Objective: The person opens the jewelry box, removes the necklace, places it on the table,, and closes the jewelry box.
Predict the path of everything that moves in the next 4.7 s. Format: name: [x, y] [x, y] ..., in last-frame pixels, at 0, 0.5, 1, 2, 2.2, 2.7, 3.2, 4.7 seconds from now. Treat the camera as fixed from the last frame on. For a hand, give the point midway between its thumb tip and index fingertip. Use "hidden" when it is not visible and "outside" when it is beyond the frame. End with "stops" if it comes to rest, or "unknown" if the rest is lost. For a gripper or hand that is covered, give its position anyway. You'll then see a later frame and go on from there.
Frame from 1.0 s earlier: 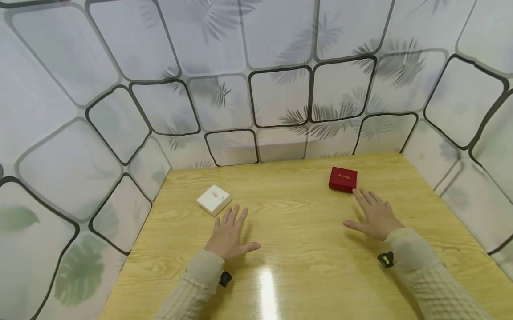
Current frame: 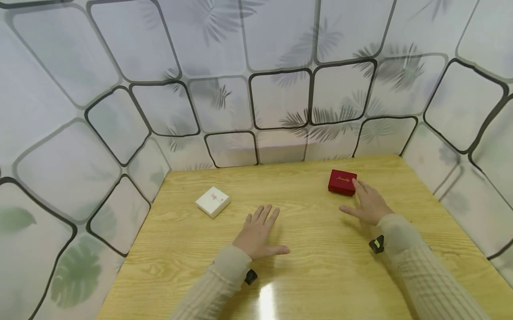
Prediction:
red jewelry box lid with gold lettering: [342, 180] [342, 180] [343, 180] [339, 182] [338, 184] [334, 187] [321, 190] [298, 208]
red jewelry box base with black insert: [341, 192] [341, 192] [341, 190] [337, 193] [337, 194] [333, 199] [320, 203] [298, 222]
right hand: [346, 192] [346, 183] [346, 180] [343, 185] [342, 186] [338, 190] [325, 193] [303, 209]

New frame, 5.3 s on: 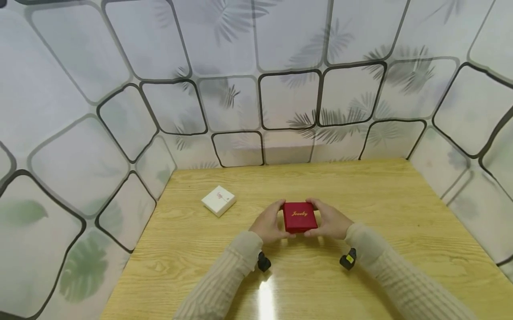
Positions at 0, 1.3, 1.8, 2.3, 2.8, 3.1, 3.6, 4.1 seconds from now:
right hand: [304, 215] [301, 223] [300, 225] [304, 223] [303, 227] stops

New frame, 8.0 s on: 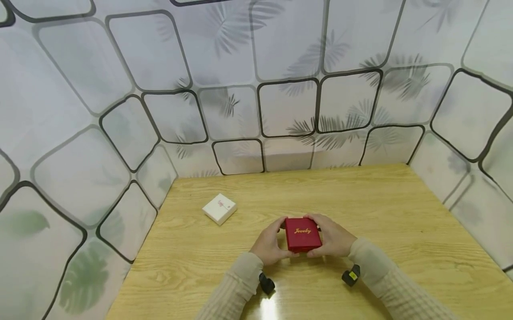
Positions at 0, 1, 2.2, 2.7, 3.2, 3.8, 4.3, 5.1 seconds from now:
red jewelry box lid with gold lettering: [303, 232] [303, 228] [302, 228] [313, 214] [329, 206] [348, 202] [354, 203] [356, 207]
red jewelry box base with black insert: [302, 249] [298, 246] [296, 247] [297, 236] [297, 235] [295, 234] stops
left hand: [296, 235] [294, 233] [293, 235] [290, 234] [290, 234] [287, 232] stops
right hand: [304, 234] [304, 229] [303, 228] [315, 216] [331, 206] [350, 203] [356, 205] [360, 210]

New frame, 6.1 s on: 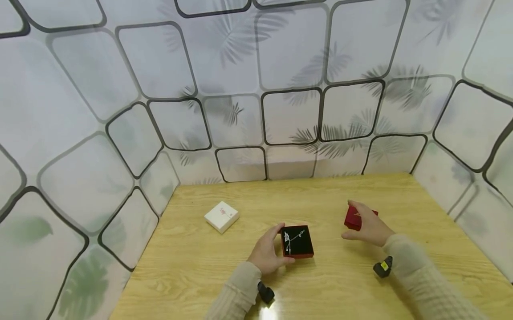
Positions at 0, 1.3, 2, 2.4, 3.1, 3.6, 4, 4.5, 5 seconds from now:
right hand: [344, 217] [303, 240] [302, 239] [297, 237] [288, 240] stops

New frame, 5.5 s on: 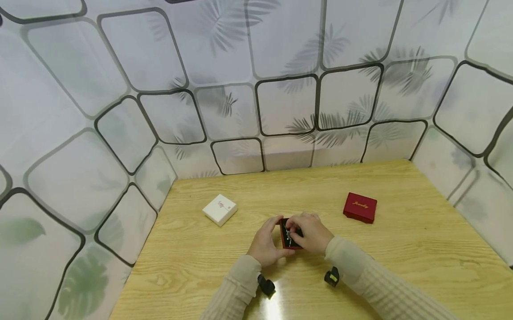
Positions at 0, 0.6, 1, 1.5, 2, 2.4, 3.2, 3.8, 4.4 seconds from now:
right hand: [288, 231] [292, 229] [293, 232] [292, 235] [293, 236] [294, 236] [297, 231] [300, 215] [299, 219]

